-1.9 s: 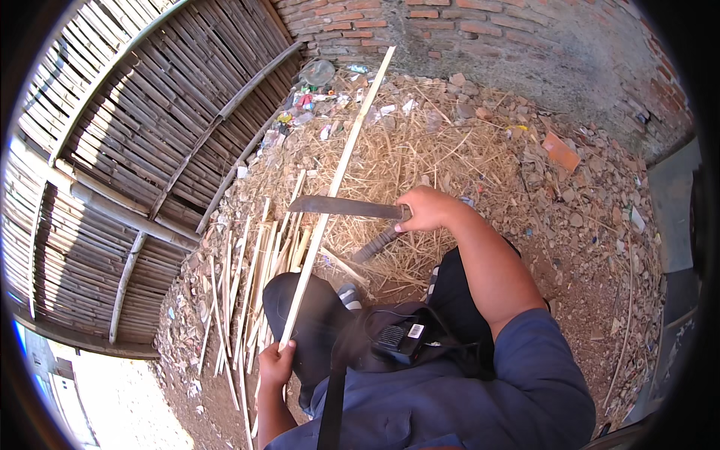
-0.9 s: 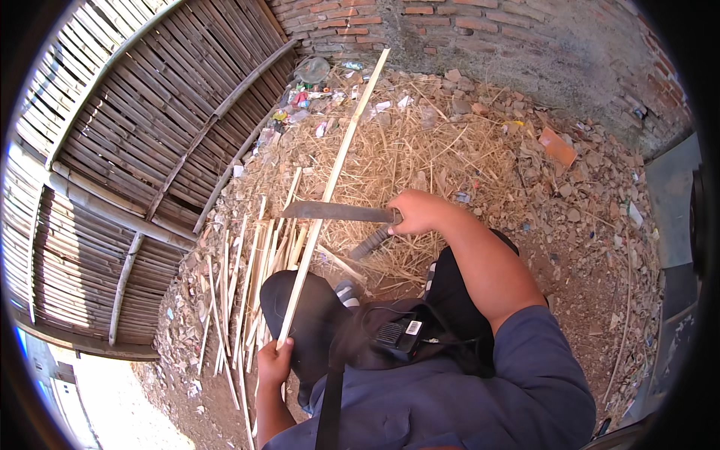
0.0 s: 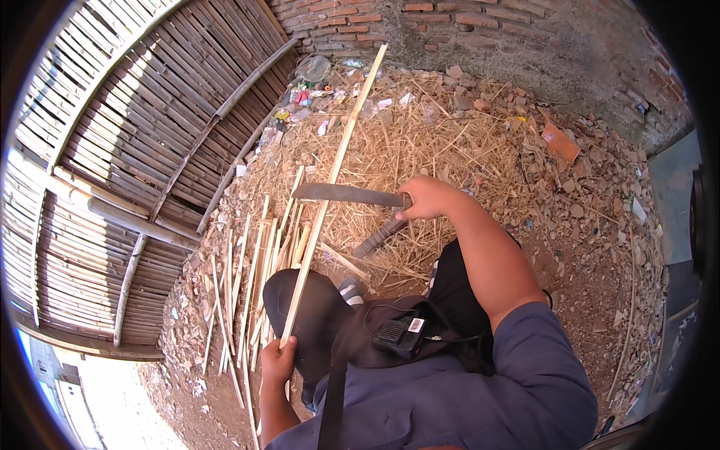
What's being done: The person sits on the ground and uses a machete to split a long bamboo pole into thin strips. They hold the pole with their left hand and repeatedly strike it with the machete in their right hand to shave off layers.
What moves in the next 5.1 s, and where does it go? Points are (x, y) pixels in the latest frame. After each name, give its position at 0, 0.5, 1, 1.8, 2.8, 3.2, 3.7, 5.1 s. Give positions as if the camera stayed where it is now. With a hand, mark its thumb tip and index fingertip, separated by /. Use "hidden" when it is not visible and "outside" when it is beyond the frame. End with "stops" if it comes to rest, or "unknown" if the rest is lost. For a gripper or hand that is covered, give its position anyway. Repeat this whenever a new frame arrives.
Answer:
machete with dark blade: (358, 196) (345, 222) (348, 213) (340, 226) (361, 189) (354, 198) stops
right hand: (400, 220)/(403, 204) (395, 234)/(397, 220) (394, 232)/(398, 218) (390, 238)/(394, 223) (400, 218)/(406, 203) (396, 224)/(400, 209) stops

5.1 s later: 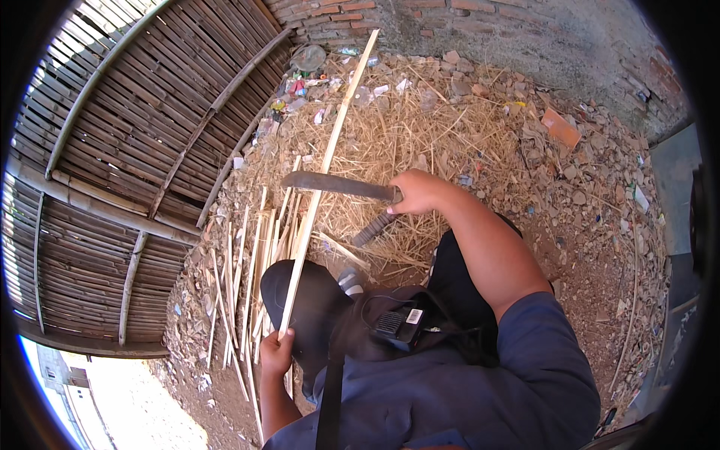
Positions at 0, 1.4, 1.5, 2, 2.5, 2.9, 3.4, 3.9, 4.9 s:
machete with dark blade: (345, 186) (349, 181) (357, 169) (355, 168) (343, 196) (344, 195) (350, 177) (347, 191) (358, 167)
right hand: (392, 214)/(397, 199) (395, 207)/(400, 193) (398, 199)/(404, 186) (398, 198)/(403, 186) (392, 215)/(395, 201) (391, 216)/(394, 201) (392, 206)/(398, 192) (393, 212)/(400, 198) (397, 200)/(405, 186)

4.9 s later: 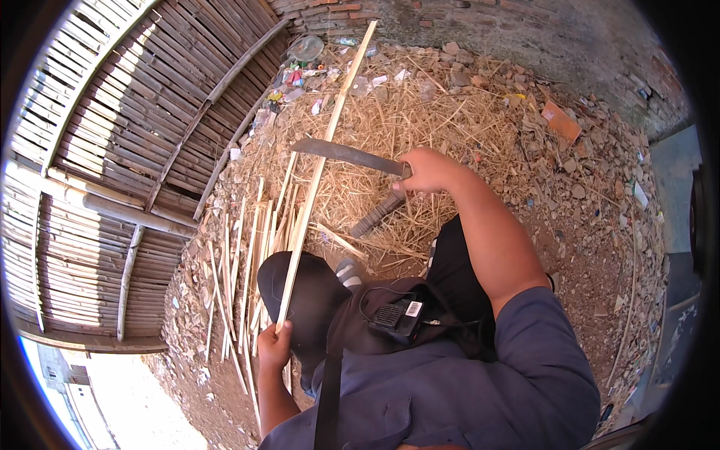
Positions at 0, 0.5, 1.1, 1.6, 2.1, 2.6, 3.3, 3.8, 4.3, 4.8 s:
machete with dark blade: (356, 156) (351, 163) (347, 172) (344, 177) (339, 191) (337, 196) (339, 188) (345, 171) stops
right hand: (396, 190)/(403, 176) (395, 194)/(401, 180) (393, 197)/(398, 184) (393, 199)/(398, 184) (389, 207)/(395, 193) (390, 211)/(392, 199) (389, 208)/(392, 194) (390, 198)/(397, 184) stops

